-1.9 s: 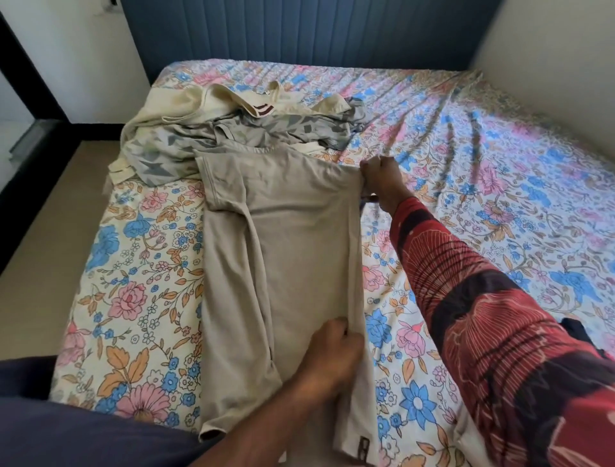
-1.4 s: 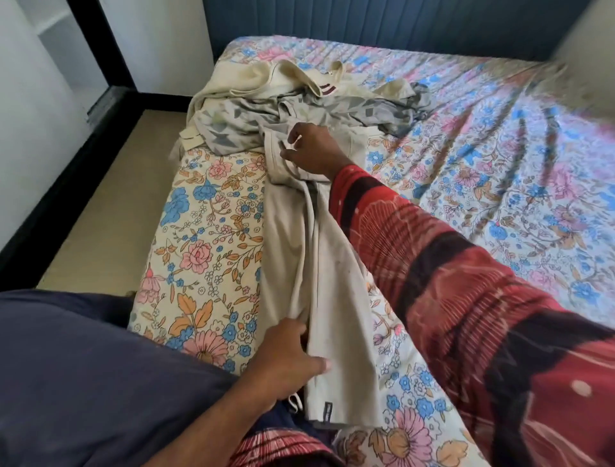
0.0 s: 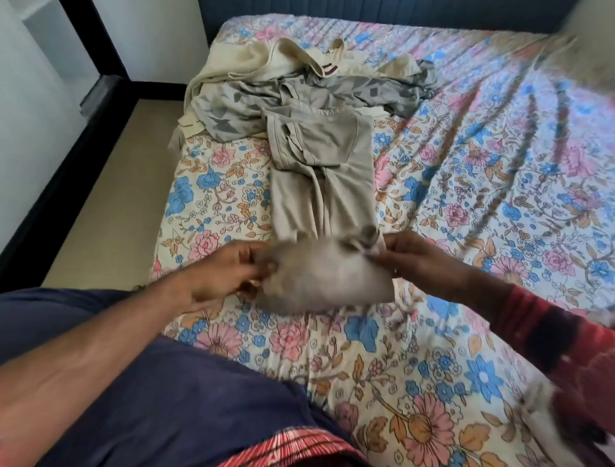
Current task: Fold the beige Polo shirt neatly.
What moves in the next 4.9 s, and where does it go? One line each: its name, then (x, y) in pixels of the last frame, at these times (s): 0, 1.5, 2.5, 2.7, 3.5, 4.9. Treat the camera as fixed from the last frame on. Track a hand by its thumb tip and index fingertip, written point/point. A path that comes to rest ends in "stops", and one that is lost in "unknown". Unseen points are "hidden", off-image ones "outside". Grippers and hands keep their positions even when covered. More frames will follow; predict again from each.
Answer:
beige polo shirt: (322, 212) (322, 190) (319, 198) (310, 212) (338, 106) (324, 248)
left hand: (273, 264)/(283, 264) (275, 263)/(287, 249) (289, 146)/(278, 133) (275, 169)/(259, 156) (296, 90)/(298, 69) (297, 215)/(317, 177)
right hand: (369, 245)/(362, 261) (369, 267)/(355, 247) (371, 128)/(370, 131) (352, 151)/(366, 157) (361, 104)/(379, 89) (350, 301)/(365, 296)

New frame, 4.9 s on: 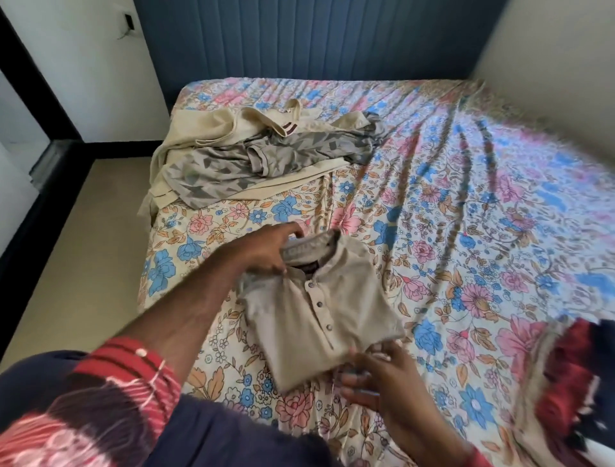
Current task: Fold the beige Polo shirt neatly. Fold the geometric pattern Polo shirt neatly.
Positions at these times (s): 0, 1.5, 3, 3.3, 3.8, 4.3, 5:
beige polo shirt: (317, 308) (604, 376) hidden hidden hidden hidden hidden
grey geometric pattern polo shirt: (269, 159) (269, 159) (269, 159) (269, 159) (260, 138) (273, 131) (290, 194)
left hand: (286, 277)/(299, 237) (554, 299)/(546, 288) (241, 174)/(241, 186) (216, 152)/(219, 159) (229, 158)/(231, 163) (272, 197)/(282, 185) (249, 224)/(259, 208)
right hand: (350, 361)/(362, 351) outside (287, 165)/(290, 166) (266, 129)/(267, 130) (245, 142)/(259, 144) (278, 189)/(282, 191) (273, 277)/(275, 272)

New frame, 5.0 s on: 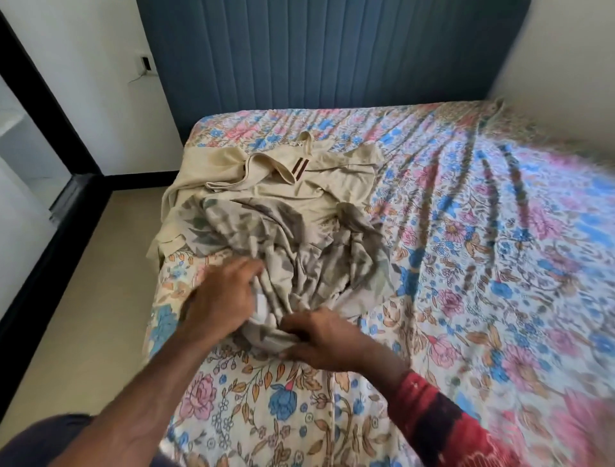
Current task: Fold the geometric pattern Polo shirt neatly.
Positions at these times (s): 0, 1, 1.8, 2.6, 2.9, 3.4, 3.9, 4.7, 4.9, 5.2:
grey geometric pattern polo shirt: (298, 265) (282, 277) (272, 293) (259, 315) (253, 258) (172, 102) (221, 279) (288, 404) (285, 404) (268, 416)
left hand: (255, 284)/(266, 265) (279, 329)/(295, 312) (233, 326)/(245, 320) (248, 313)/(249, 292) (205, 143)/(171, 122) outside outside/(127, 15) (262, 357)/(262, 357) (247, 354)/(250, 356) (221, 366)/(226, 363)
right hand: (281, 350)/(284, 342) (306, 352)/(306, 317) (282, 380)/(297, 333) (250, 296)/(243, 260) (224, 153)/(244, 167) outside (337, 7)/outside (338, 337)/(329, 331) (339, 306)/(327, 306) (290, 349)/(292, 351)

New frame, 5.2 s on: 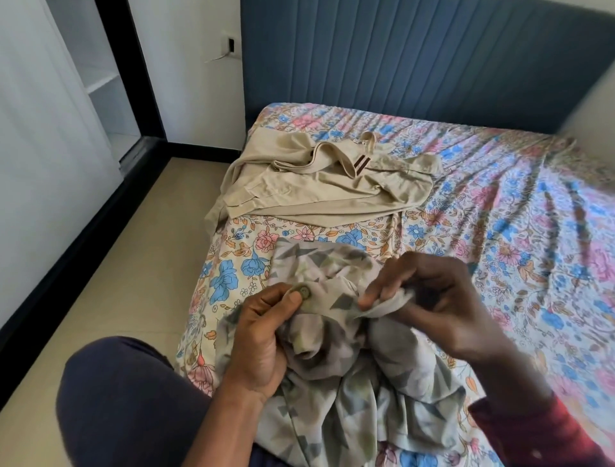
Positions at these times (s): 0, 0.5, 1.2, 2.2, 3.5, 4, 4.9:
grey geometric pattern polo shirt: (341, 358) (320, 357) (315, 364) (316, 376) (323, 347) (323, 355) (311, 365)
left hand: (310, 304)/(309, 305) (258, 298)/(264, 291) (299, 319)/(301, 331) (299, 322)/(295, 344) (276, 314)/(290, 312) (279, 314)/(291, 320) (293, 312)/(304, 326)
right hand: (375, 302)/(381, 302) (349, 318)/(365, 335) (327, 300)/(311, 304) (312, 324)/(298, 316) (298, 318)/(288, 311) (302, 316)/(297, 312) (296, 320)/(298, 314)

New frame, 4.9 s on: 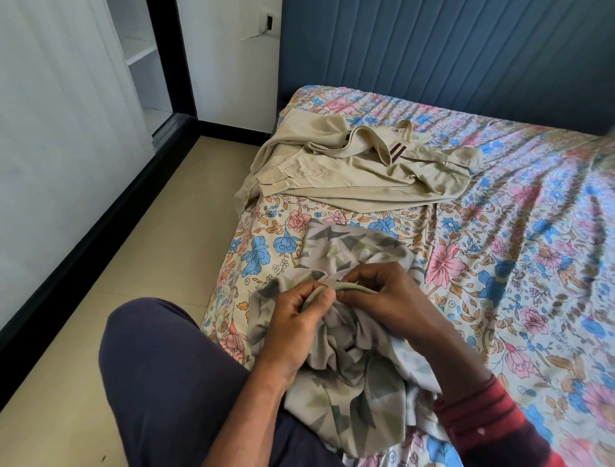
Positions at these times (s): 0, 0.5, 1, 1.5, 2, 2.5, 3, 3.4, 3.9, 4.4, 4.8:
grey geometric pattern polo shirt: (348, 342) (367, 344) (370, 348) (382, 352) (371, 351) (361, 351) (359, 351) (357, 351) (359, 350) (359, 346) (368, 352)
left hand: (334, 288)/(343, 303) (345, 317)/(342, 309) (341, 333)/(338, 316) (340, 302)/(336, 292) (340, 287)/(334, 292) (334, 295)/(323, 306) (311, 291)/(313, 307) (314, 286)/(317, 304) (319, 287)/(330, 295) (328, 298)/(328, 308) (291, 294)/(303, 311)
right hand: (335, 297)/(336, 291) (388, 278)/(383, 266) (390, 282)/(389, 279) (391, 243)/(387, 243) (350, 284)/(342, 282) (341, 286)/(322, 280) (323, 287)/(322, 282) (327, 284)/(327, 294) (330, 294)/(337, 298) (333, 290)/(337, 301) (410, 357)/(414, 345)

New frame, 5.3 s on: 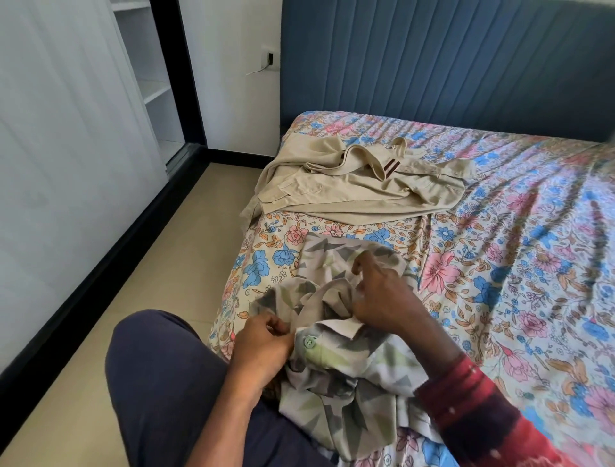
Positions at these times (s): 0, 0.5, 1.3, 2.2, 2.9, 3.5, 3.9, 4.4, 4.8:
grey geometric pattern polo shirt: (351, 351) (359, 352) (360, 350) (366, 362) (367, 358) (350, 352) (351, 349) (348, 349) (345, 348)
left hand: (308, 333)/(291, 333) (330, 293)/(319, 283) (292, 259)/(320, 276) (369, 290)/(377, 250) (367, 235)/(346, 257) (345, 211)/(343, 233) (357, 216)/(362, 236) (297, 282)/(273, 311) (304, 321)/(301, 315)
right hand: (343, 295)/(352, 273) (387, 300)/(365, 276) (407, 301)/(393, 244) (406, 307)/(408, 241) (386, 311)/(387, 301) (391, 341)/(415, 303) (403, 284)/(406, 276) (390, 302)/(397, 300) (386, 321)/(393, 311)

